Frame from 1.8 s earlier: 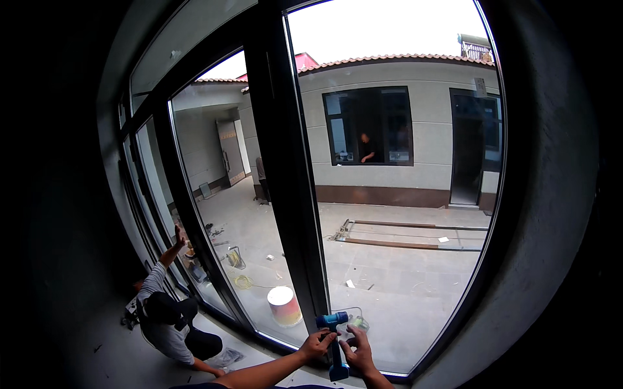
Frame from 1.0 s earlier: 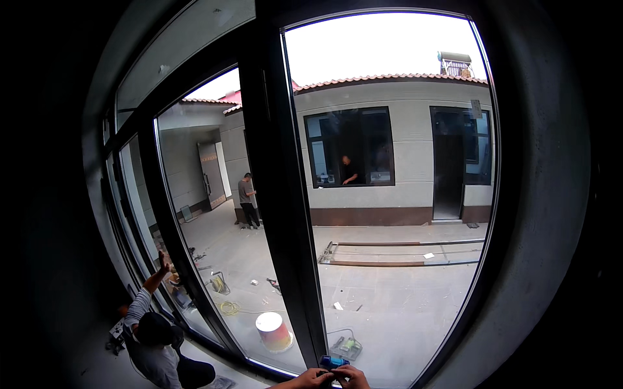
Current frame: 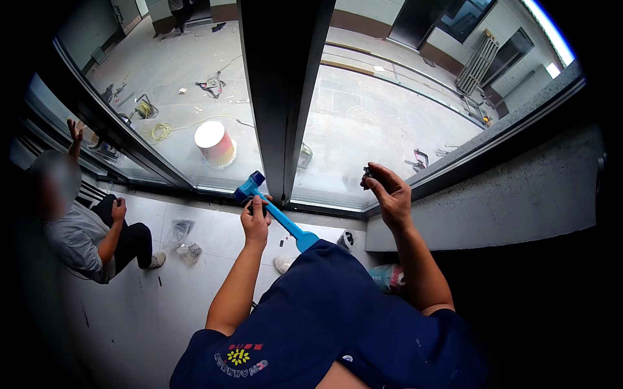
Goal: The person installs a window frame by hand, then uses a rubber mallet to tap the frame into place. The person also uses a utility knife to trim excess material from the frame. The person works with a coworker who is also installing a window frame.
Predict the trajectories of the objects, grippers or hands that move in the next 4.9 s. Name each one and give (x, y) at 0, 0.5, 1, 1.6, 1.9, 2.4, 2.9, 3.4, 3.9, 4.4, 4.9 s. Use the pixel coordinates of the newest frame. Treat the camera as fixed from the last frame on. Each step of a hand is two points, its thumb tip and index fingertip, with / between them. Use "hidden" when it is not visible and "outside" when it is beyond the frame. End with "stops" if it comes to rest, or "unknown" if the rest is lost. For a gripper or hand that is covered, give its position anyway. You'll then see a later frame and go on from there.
blue rubber mallet with spade-shaped handle: (277, 214) (245, 216) hidden hidden hidden (252, 205) (262, 212) (306, 220) (334, 172) (368, 176) (378, 179)
small black plastic clip: (367, 176) (520, 39) hidden hidden hidden hidden hidden hidden hidden hidden hidden
handful of small black clips: (251, 207) hidden hidden hidden hidden (214, 221) (211, 216) (255, 197) (279, 224) (285, 230) (329, 209)
left hand: (256, 197)/(267, 206) (211, 207)/(222, 211) (209, 219)/(215, 217) (212, 208)/(217, 204) (208, 205)/(214, 204) (208, 207)/(223, 207) (206, 198)/(230, 200) (234, 173)/(255, 186) (282, 207)/(297, 209) (280, 205)/(297, 220) (335, 187)/(349, 191)
right hand: (371, 181)/(369, 168) (508, 41)/(512, 41) unknown

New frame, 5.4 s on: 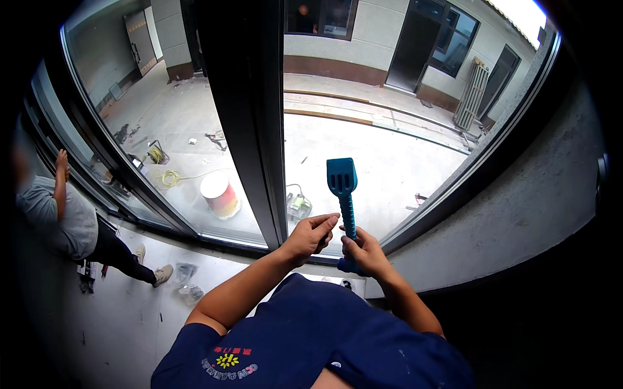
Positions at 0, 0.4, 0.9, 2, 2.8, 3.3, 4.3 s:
blue rubber mallet with spade-shaped handle: (348, 214) (332, 223) (351, 227) hidden hidden hidden hidden
left hand: (335, 218)/(341, 219) (346, 226)/(341, 240) (353, 218)/(362, 226) unknown
right hand: (343, 241)/(340, 230) (347, 252)/(349, 227) (364, 311)/(372, 270) unknown

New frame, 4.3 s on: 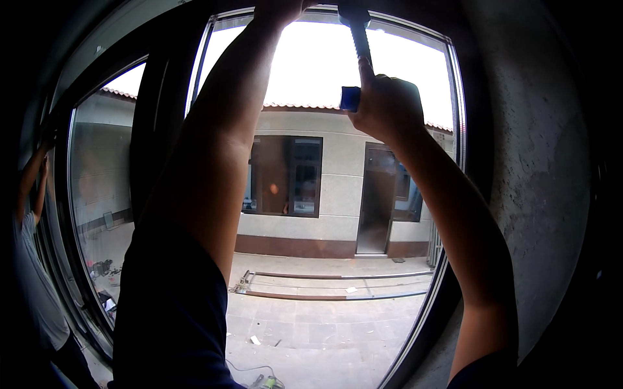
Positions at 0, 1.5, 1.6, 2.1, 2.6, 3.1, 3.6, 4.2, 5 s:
blue rubber mallet with spade-shaped handle: (363, 53) (359, 54) (361, 53) (356, 229) outside outside hidden hidden hidden
left hand: outside/(287, 5) (321, 6)/(292, 9) (320, 8)/(292, 11) (314, 181)/(295, 197) outside outside outside outside (206, 388)/outside
right hand: (358, 103)/(368, 63) (352, 105)/(365, 62) (350, 106)/(365, 60) (350, 293)/(364, 260) outside outside outside outside outside

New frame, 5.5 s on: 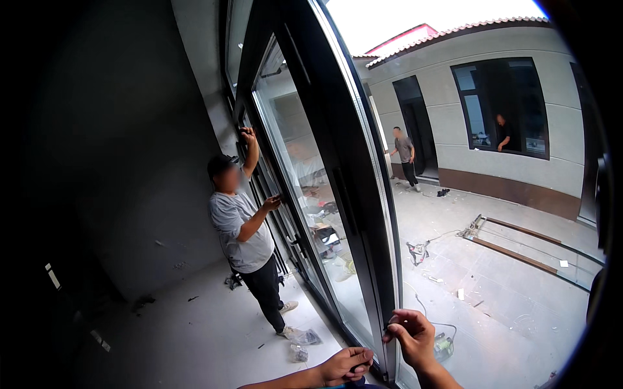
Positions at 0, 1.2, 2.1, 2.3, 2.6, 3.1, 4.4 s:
blue rubber mallet with spade-shaped handle: hidden hidden (267, 333) (268, 351) (294, 379) (279, 377) (360, 359)
small black plastic clip: (388, 331) (385, 102) (394, 95) stops
handful of small black clips: (356, 369) hidden hidden hidden (311, 329) (303, 328) hidden
left hand: (369, 351)/(369, 363) (331, 339)/(328, 346) (350, 335)/(346, 346) (342, 322)/(344, 339) (312, 312)/(326, 323) (301, 309)/(309, 326) (330, 331)/(333, 349)
right hand: (393, 326)/(395, 319) (388, 103)/(408, 106) (397, 113)/(404, 111) (370, 304)/(368, 298) (347, 373)/(339, 363) (311, 370)/(313, 364) outside

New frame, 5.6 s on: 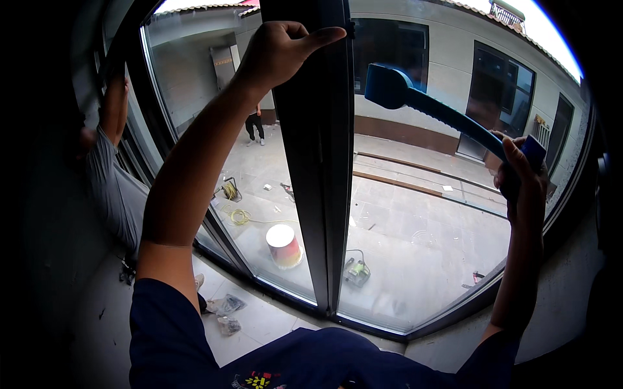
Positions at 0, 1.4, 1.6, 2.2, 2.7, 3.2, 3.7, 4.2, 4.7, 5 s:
blue rubber mallet with spade-shaped handle: (450, 117) (428, 57) (429, 59) (431, 60) (431, 57) (431, 60) (437, 60) (420, 53) (389, 264) (298, 343)
small black plastic clip: (350, 30) (330, 20) (330, 22) hidden hidden hidden hidden hidden hidden hidden
left hand: (337, 46)/(302, 57) (327, 20)/(298, 27) (326, 22)/(303, 29) (324, 24)/(307, 27) (326, 20)/(311, 27) (322, 23)/(309, 28) (326, 23)/(309, 28) (325, 18)/(297, 26) (337, 295)/(338, 311) (343, 278)/(350, 289)
right hand: (512, 147)/(509, 145) (464, 54)/(466, 60) (465, 56)/(466, 61) (463, 58)/(464, 64) (463, 51)/(463, 56) (463, 56)/(462, 61) (468, 57)/(466, 62) (459, 52)/(459, 57) (445, 267)/(447, 267) (342, 338)/(351, 330)

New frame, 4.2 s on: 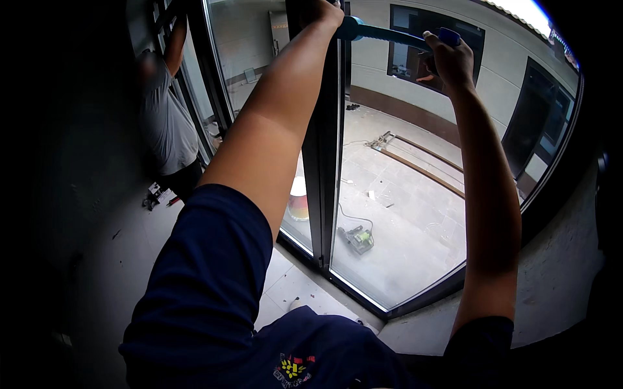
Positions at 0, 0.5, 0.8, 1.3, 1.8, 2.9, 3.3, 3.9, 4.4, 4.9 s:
blue rubber mallet with spade-shaped handle: (394, 36) (350, 193) (267, 243) (256, 255) (246, 252) (287, 250) (298, 205) (301, 185) (304, 183) (316, 178)
small black plastic clip: hidden hidden hidden hidden hidden (396, 269) (396, 226) (578, 152) (585, 135) (587, 142)
left hand: (343, 6)/(322, 11) (315, 220)/(312, 234) (323, 208)/(326, 219) (311, 188)/(314, 207) (342, 224)/(338, 253) (396, 259)/(384, 277) (394, 225)/(391, 243) (381, 212)/(372, 227) (379, 206)/(370, 221) (388, 209)/(379, 221)
right hand: (427, 35)/(436, 41) (392, 207)/(397, 210) (300, 247)/(309, 244) (287, 270)/(298, 252) (342, 244)/(339, 235) (398, 271)/(402, 264) (395, 231)/(398, 223) (582, 145)/(582, 152) (587, 124)/(588, 137) unknown

